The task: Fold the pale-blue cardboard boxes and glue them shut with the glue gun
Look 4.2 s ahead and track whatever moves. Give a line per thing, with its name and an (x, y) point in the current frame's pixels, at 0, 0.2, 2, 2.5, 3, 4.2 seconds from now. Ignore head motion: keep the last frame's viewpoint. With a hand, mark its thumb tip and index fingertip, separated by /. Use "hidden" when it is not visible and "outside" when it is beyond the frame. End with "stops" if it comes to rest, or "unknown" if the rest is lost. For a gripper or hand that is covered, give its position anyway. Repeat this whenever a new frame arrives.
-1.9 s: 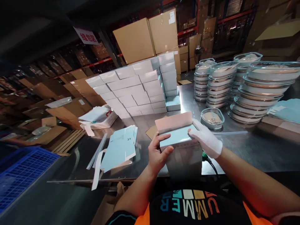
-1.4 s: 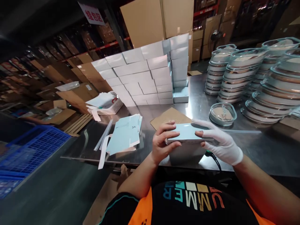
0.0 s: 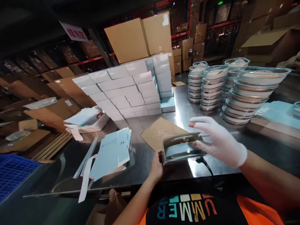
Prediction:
green glue gun: (199, 157) (199, 157) (181, 151) (189, 151) (195, 150) (195, 150)
pale-blue cardboard box: (182, 149) (177, 148) (161, 148) (158, 149) (164, 147) hidden
lidded glass dish: (181, 146) (174, 143) hidden hidden hidden hidden
left hand: (173, 165)/(164, 151) (174, 169)/(166, 152) (166, 151)/(158, 144) (158, 149)/(152, 141) (157, 147)/(155, 140) (134, 142)/(128, 136)
right hand: (196, 138)/(191, 127) (192, 152)/(194, 125) (177, 157)/(180, 157) unknown

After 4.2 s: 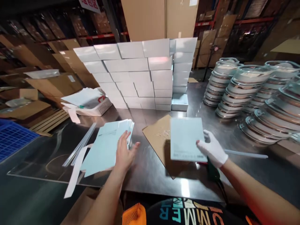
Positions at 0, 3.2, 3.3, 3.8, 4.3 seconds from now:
green glue gun: (211, 167) hidden hidden (211, 152) (224, 194)
pale-blue cardboard box: (107, 147) (183, 147) (184, 147) (179, 175) (187, 173)
left hand: (138, 141)/(131, 132) (187, 178)/(173, 156) (189, 179)/(174, 158) (166, 167)/(158, 147) (179, 180)/(171, 155)

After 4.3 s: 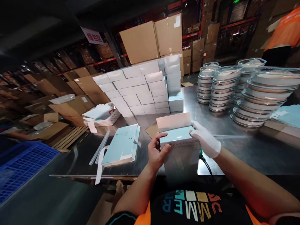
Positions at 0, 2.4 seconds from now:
left hand: (170, 144)/(166, 135) (179, 164)/(171, 148)

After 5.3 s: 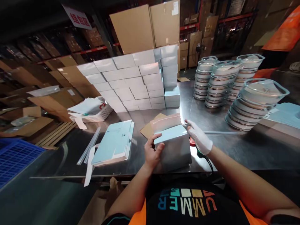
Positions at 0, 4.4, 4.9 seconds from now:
pale-blue cardboard box: (172, 143) (173, 85) (173, 85)
pale-blue cardboard box: (114, 142) (168, 142) (168, 139)
left hand: (163, 142)/(161, 135) (163, 137)/(156, 128) (167, 140)/(158, 130)

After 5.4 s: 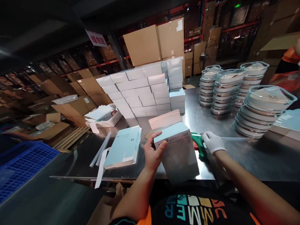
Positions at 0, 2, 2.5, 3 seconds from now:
pale-blue cardboard box: (176, 150) (181, 123) (199, 115) (189, 146)
lidded glass dish: (269, 97) (224, 99) (233, 107) hidden
short stack of lidded glass dishes: (262, 109) (219, 110) (212, 124) (212, 124)
left hand: (166, 140)/(161, 133) (176, 140)/(176, 134) (191, 133)/(191, 128) (179, 167)/(170, 149)
right hand: (197, 130)/(198, 134) (230, 100)/(230, 103) (243, 107)/(241, 108) (197, 131)/(194, 123)

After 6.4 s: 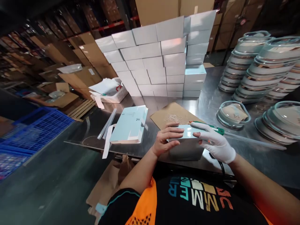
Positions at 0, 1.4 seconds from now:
pale-blue cardboard box: (187, 141) (201, 59)
right hand: (198, 141)/(193, 135) (200, 92)/(201, 92)

